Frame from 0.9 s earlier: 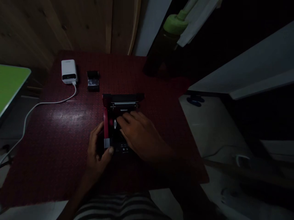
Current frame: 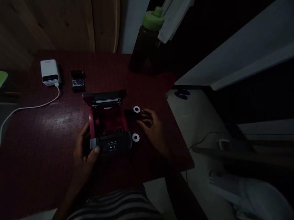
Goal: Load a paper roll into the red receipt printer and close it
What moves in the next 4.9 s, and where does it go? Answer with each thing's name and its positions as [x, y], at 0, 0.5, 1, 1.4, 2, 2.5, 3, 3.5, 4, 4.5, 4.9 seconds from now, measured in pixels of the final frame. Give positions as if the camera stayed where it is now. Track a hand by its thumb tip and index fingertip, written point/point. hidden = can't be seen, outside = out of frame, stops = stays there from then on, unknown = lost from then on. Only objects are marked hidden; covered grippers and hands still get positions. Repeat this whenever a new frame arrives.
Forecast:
black paper roll with white end: [136, 139] [142, 135] [104, 124] hidden hidden hidden hidden hidden hidden hidden hidden
left hand: [97, 143]/[88, 123] [98, 143]/[89, 123] [98, 144]/[89, 123] [98, 144]/[89, 124] [94, 145]/[87, 124] [83, 98]/[93, 102] [97, 127]/[90, 114] [93, 136]/[89, 121] [94, 137]/[89, 121] [93, 138]/[89, 121] [101, 146]/[89, 122]
right hand: [137, 122]/[139, 114] [140, 138]/[134, 129] [110, 122]/[104, 125] [109, 123]/[104, 126] [105, 137]/[101, 140] [114, 143]/[109, 143] [115, 143]/[108, 141] [126, 143]/[125, 129] [131, 145]/[134, 131] [130, 144]/[130, 132] [110, 125]/[102, 124]

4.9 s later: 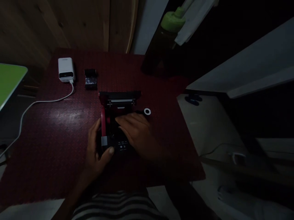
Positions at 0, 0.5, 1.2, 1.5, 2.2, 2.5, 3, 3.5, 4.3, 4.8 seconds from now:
black paper roll with white end: [147, 113] [147, 113] [147, 113] [147, 113] [147, 112] [174, 128] hidden hidden hidden hidden
black paper roll with white end: hidden [113, 120] [153, 142] [146, 143] stops
left hand: [111, 144]/[100, 119] [112, 145]/[100, 120] [111, 145]/[100, 119] [112, 144]/[100, 119] [111, 144]/[100, 119] [112, 144]/[100, 119] [112, 144]/[100, 120] [110, 144]/[100, 119] [96, 91]/[107, 93] [108, 127]/[100, 112]
right hand: [121, 124]/[113, 122] [118, 124]/[112, 121] [152, 144]/[150, 137] [146, 147]/[142, 138] [142, 116]/[144, 109] [155, 129]/[147, 114] [120, 121]/[114, 122] [125, 127]/[106, 126] [124, 131]/[117, 135] [123, 141]/[118, 141]

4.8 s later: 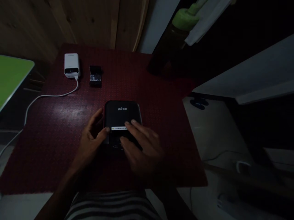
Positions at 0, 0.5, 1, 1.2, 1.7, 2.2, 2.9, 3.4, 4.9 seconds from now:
black paper roll with white end: hidden hidden hidden hidden [121, 121] [120, 119] [119, 116] [165, 109] [151, 113]
black paper roll with white end: [148, 145] [148, 145] [148, 145] [148, 145] [148, 145] [148, 145] [148, 145] [148, 145] [120, 120]
left hand: [111, 125]/[103, 109] [109, 126]/[104, 112] [108, 133]/[105, 116] [109, 132]/[105, 116] [107, 135]/[103, 116] [112, 141]/[104, 116] [112, 140]/[104, 116] [111, 139]/[103, 116] [113, 141]/[106, 114]
right hand: [125, 141]/[120, 140] [126, 140]/[119, 136] [150, 138]/[145, 132] [148, 135]/[145, 128] [141, 127]/[131, 122] [121, 116]/[114, 117] [121, 119]/[115, 116] [158, 111]/[162, 105] [126, 120]/[121, 121]

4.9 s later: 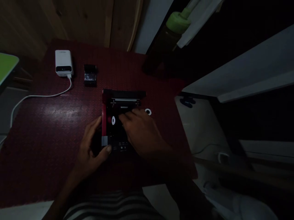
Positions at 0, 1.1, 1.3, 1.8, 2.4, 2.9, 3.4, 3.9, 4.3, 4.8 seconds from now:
black paper roll with white end: [118, 121] hidden hidden hidden hidden hidden hidden [115, 120] [170, 139] [146, 137]
left hand: [111, 143]/[103, 116] [105, 96]/[108, 93] [108, 111]/[105, 112] [111, 125]/[103, 111] [107, 137]/[102, 119] [106, 136]/[102, 118] [108, 144]/[101, 120] stops
right hand: [124, 121]/[118, 122] [129, 136]/[120, 140] [127, 140]/[119, 142] [126, 142]/[117, 141] [145, 145]/[144, 134] [141, 144]/[140, 135] [121, 122]/[113, 122] [119, 123]/[115, 120] [161, 140]/[161, 132] [144, 144]/[144, 130]

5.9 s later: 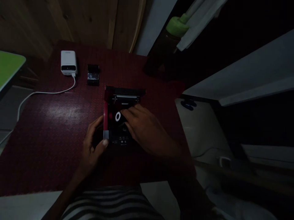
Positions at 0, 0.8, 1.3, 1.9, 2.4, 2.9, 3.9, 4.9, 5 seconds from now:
black paper roll with white end: [122, 117] hidden hidden hidden hidden hidden hidden [164, 109] [167, 105]
left hand: [106, 138]/[103, 117] [104, 134]/[103, 117] [108, 84]/[111, 89] [114, 122]/[106, 106] [108, 130]/[103, 113] [108, 129]/[103, 113] [113, 135]/[104, 113] stops
right hand: [126, 120]/[120, 119] [123, 118]/[111, 119] [124, 130]/[119, 134] [127, 134]/[120, 134] [141, 139]/[139, 128] [150, 139]/[151, 128] [121, 116]/[115, 117] [154, 114]/[156, 107] [159, 110]/[163, 103]

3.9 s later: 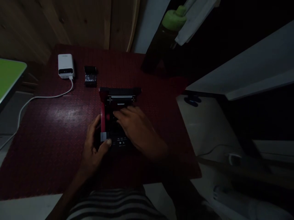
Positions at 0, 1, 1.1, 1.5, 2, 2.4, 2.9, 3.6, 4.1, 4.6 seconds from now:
black paper roll with white end: hidden [161, 109] [164, 104] [145, 114] stops
black paper roll with white end: [145, 133] [145, 133] [145, 133] [145, 133] [146, 133] [186, 162] [113, 119] hidden hidden hidden
left hand: [110, 137]/[101, 115] [109, 136]/[99, 115] [109, 137]/[100, 115] [109, 136]/[100, 115] [110, 136]/[100, 114] [109, 136]/[100, 115] [109, 138]/[101, 116] [109, 137]/[101, 116] [102, 90]/[106, 86] [109, 122]/[101, 106]
right hand: [118, 118]/[112, 118] [152, 114]/[154, 106] [157, 109]/[161, 102] [142, 119]/[144, 111] [142, 137]/[141, 128] [165, 165]/[162, 148] [122, 123]/[116, 122] [122, 120]/[108, 120] [122, 129]/[115, 134] [129, 135]/[120, 138]

